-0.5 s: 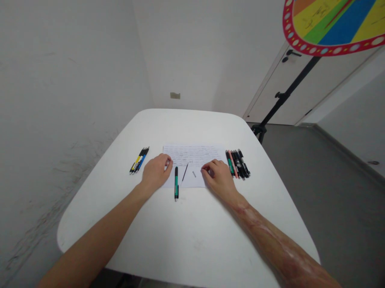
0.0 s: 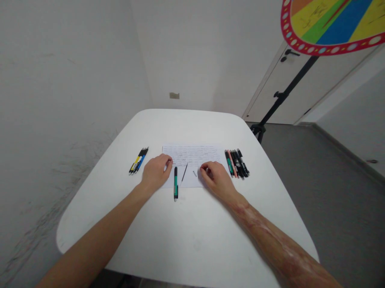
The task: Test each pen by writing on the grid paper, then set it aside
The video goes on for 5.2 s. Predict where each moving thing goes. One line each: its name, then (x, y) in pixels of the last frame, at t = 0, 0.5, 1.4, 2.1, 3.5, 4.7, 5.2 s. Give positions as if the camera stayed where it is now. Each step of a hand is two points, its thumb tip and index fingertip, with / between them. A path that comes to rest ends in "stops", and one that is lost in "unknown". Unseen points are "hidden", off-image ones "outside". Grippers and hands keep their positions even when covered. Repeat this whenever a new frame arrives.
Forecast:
green and black pen: (176, 183) (176, 183) (176, 183) hidden hidden hidden (166, 171)
thin black ink refill: (185, 172) (185, 172) (185, 167) (187, 170) (194, 169) (192, 170) (198, 165)
left hand: (170, 162)/(171, 163) (186, 175)/(180, 177) (181, 173)/(179, 175) (182, 173)/(181, 175) (180, 173)/(181, 173) (181, 174)/(182, 170) (171, 172)/(168, 172)
right hand: (201, 170)/(201, 172) (203, 169)/(202, 171) (198, 173)/(194, 175) (201, 171)/(198, 170) (207, 166)/(205, 168) (205, 168)/(204, 170) (212, 163)/(211, 167)

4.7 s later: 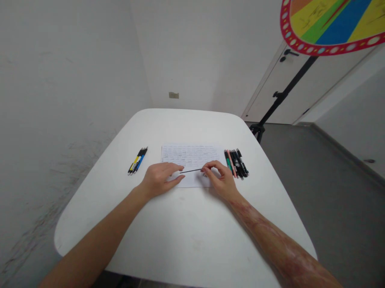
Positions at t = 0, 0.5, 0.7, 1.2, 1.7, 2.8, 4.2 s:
green and black pen: hidden (165, 172) (171, 171) (173, 172) (174, 172) (181, 175) (187, 177)
thin black ink refill: (191, 170) (197, 165) (199, 167) (200, 167) (202, 166) (202, 169) hidden
left hand: (180, 175)/(182, 171) (170, 172)/(167, 172) (175, 173)/(174, 170) (177, 174)/(176, 172) (178, 174)/(176, 171) (182, 178)/(179, 176) (187, 181)/(184, 179)
right hand: (204, 168)/(204, 170) (211, 163)/(210, 167) (212, 163)/(210, 166) (213, 162)/(211, 166) (215, 162)/(213, 165) (216, 162)/(214, 165) (198, 175)/(197, 177)

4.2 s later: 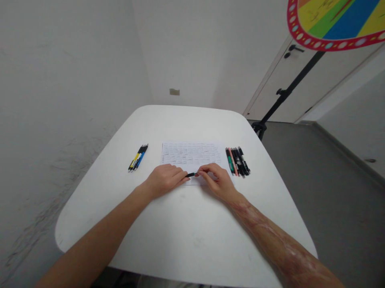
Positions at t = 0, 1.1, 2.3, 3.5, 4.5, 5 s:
right hand: (200, 173)/(198, 175) (202, 170)/(200, 174) (205, 176)/(203, 171) (202, 171)/(203, 167) (199, 174)/(196, 170) (199, 173)/(204, 182)

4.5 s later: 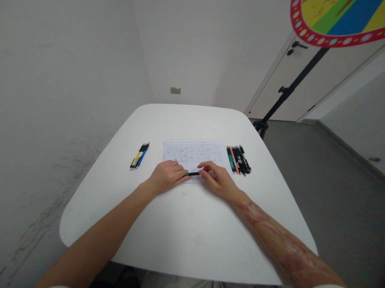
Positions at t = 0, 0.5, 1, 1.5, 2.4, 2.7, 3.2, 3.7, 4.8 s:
green and black pen: (189, 174) (190, 175) (191, 174) (192, 176) (191, 165) (219, 149) (229, 147) (232, 149) (221, 162)
left hand: (190, 177)/(185, 175) (191, 178)/(186, 176) (191, 178)/(187, 175) (193, 179)/(186, 177) (187, 170)/(186, 164) (182, 165)/(182, 162) stops
right hand: (200, 172)/(197, 168) (200, 171)/(204, 180) (201, 171)/(208, 181) (201, 173)/(205, 180) (204, 169)/(193, 164) (218, 153)/(216, 147) (242, 134)/(232, 153) (246, 137)/(233, 156) (207, 161)/(210, 164)

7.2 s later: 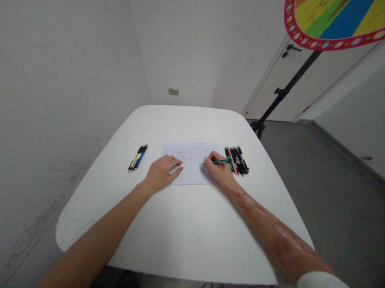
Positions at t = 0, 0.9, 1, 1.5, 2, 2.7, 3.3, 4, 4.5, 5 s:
green and black pen: (220, 162) (217, 160) (218, 159) (216, 160) (246, 146) (244, 154) (250, 158) stops
blue and black pen: (141, 158) (141, 158) (141, 158) (141, 158) (141, 158) (143, 155) (145, 154) (186, 164) (189, 168) (189, 168)
left hand: (182, 167)/(182, 166) (182, 168)/(181, 166) (182, 168)/(181, 166) (181, 168)/(182, 166) (182, 168)/(182, 166) (163, 153)/(160, 154) (145, 155)/(140, 157) (183, 167)/(180, 167) (186, 171)/(184, 170) (185, 171)/(183, 169)
right hand: (208, 161)/(212, 165) (205, 156)/(206, 157) (205, 156)/(207, 158) (216, 166)/(213, 153) (244, 152)/(240, 142) (244, 155)/(245, 149) (244, 154)/(247, 149) (209, 158)/(213, 169) (200, 163)/(204, 173) (198, 165)/(203, 174)

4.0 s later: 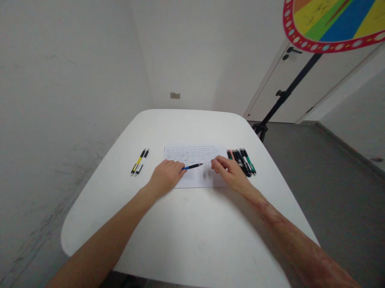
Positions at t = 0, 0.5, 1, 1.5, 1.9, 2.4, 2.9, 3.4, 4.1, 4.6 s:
right hand: (211, 161)/(216, 172) (202, 166)/(206, 177) (201, 168)/(205, 178) (200, 169)/(204, 178) (198, 171)/(199, 177) (197, 173)/(197, 174) (197, 173)/(197, 174) (197, 174)/(196, 174) (200, 175)/(196, 173) (198, 171)/(196, 171)

